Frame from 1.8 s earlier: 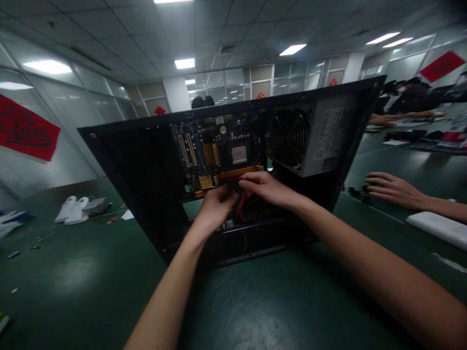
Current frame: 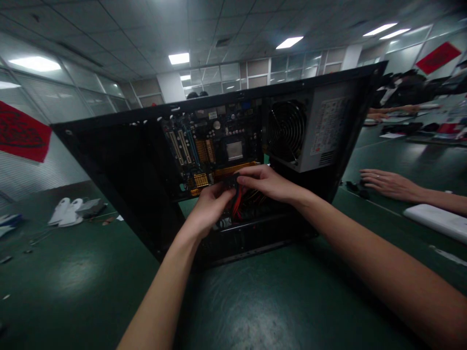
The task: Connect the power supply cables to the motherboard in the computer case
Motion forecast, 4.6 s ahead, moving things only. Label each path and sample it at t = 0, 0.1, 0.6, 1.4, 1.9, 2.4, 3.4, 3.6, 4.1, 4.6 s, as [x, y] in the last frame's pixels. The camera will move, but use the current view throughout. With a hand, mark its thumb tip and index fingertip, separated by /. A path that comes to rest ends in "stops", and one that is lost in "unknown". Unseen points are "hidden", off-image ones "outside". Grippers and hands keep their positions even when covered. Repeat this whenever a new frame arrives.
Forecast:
right hand: [236, 182]/[234, 187] [237, 182]/[234, 187] [236, 186]/[230, 185] [235, 193]/[227, 185] [237, 192]/[231, 184] [238, 191]/[233, 183] [237, 194]/[234, 187] [238, 197]/[233, 189] [237, 193]/[232, 186] [235, 196]/[233, 192]

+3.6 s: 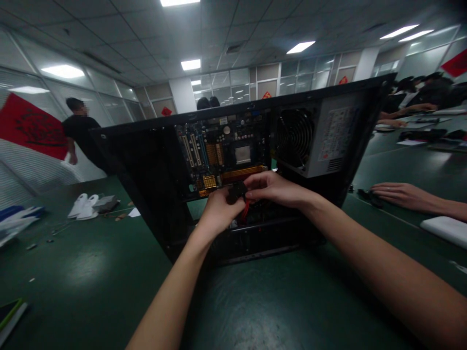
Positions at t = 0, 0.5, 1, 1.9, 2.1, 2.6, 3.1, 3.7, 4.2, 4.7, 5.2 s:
left hand: [243, 199]/[246, 194] [244, 195]/[249, 190] [239, 196]/[241, 191] [243, 194]/[246, 191] [243, 198]/[246, 193] [242, 196]/[246, 191] [246, 195]/[248, 191] [246, 198]/[248, 192] [247, 197]/[242, 190] [240, 197]/[237, 189] [248, 198]/[249, 205]
right hand: [245, 198]/[241, 191] [245, 195]/[240, 188] [242, 198]/[240, 194] [242, 197]/[243, 197] [243, 199]/[244, 199] [242, 197]/[243, 197] [247, 196]/[247, 196] [245, 199]/[245, 198] [246, 198]/[247, 197] [239, 195]/[239, 197] [244, 182]/[252, 188]

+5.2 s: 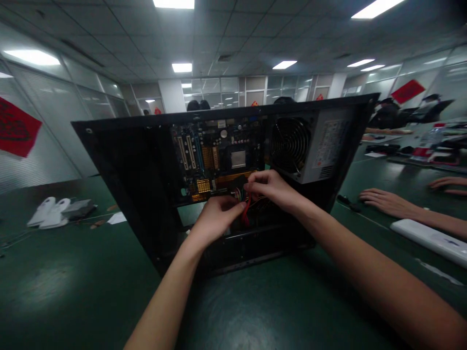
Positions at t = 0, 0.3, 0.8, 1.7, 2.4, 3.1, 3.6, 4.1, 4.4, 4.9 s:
left hand: [246, 204]/[246, 211] [239, 199]/[241, 204] [241, 207]/[245, 215] [244, 215]/[245, 216] [243, 213]/[245, 222] [243, 211]/[246, 218] [243, 210]/[245, 212] stops
right hand: [242, 187]/[249, 193] [242, 186]/[231, 175] [245, 194]/[243, 191] [251, 199]/[246, 195] [251, 197]/[246, 195] [251, 195]/[247, 193] [254, 195]/[248, 192] [252, 196]/[246, 193] stops

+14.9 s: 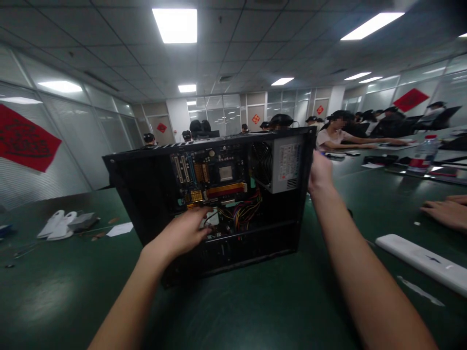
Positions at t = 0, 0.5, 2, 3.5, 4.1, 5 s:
multicolored power cable bundle with black connector: [233, 214] [221, 214] [214, 183] [218, 207] [228, 208] [225, 205]
left hand: [211, 230]/[214, 214] [201, 198]/[201, 195] [183, 173]/[185, 178] [212, 194]/[213, 193] [202, 207]/[207, 198] [214, 200]/[216, 182]
right hand: [322, 137]/[306, 145] [242, 187]/[241, 187] [231, 194]/[230, 194] [208, 212]/[213, 215] [221, 197]/[223, 199] [220, 194]/[219, 196]

